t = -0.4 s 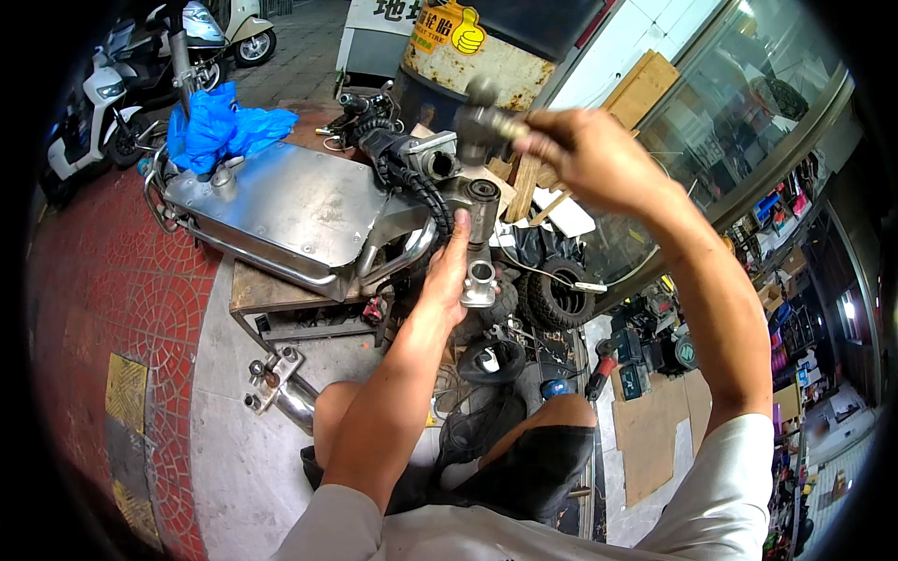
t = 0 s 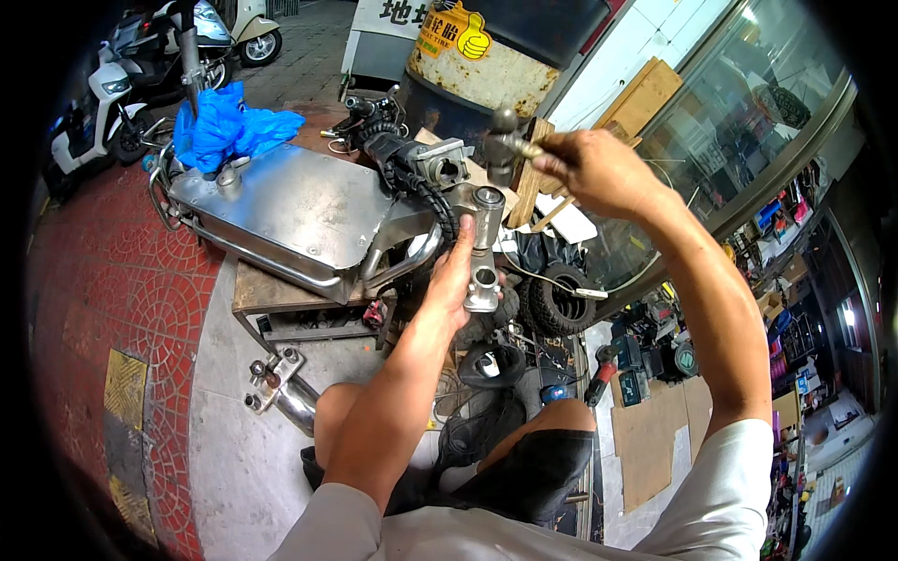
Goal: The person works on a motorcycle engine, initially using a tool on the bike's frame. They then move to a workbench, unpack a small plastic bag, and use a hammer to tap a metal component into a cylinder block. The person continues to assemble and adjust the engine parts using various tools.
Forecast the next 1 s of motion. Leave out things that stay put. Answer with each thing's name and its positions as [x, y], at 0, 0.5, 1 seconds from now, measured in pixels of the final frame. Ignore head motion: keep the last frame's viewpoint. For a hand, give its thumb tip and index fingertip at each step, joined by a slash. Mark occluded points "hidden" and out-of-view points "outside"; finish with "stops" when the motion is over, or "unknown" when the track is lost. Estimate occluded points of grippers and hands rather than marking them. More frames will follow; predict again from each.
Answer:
ball-peen hammer: [522, 147] [552, 132] [551, 113]
right hand: [543, 155]/[551, 150] [573, 143]/[575, 132] [566, 128]/[569, 118]

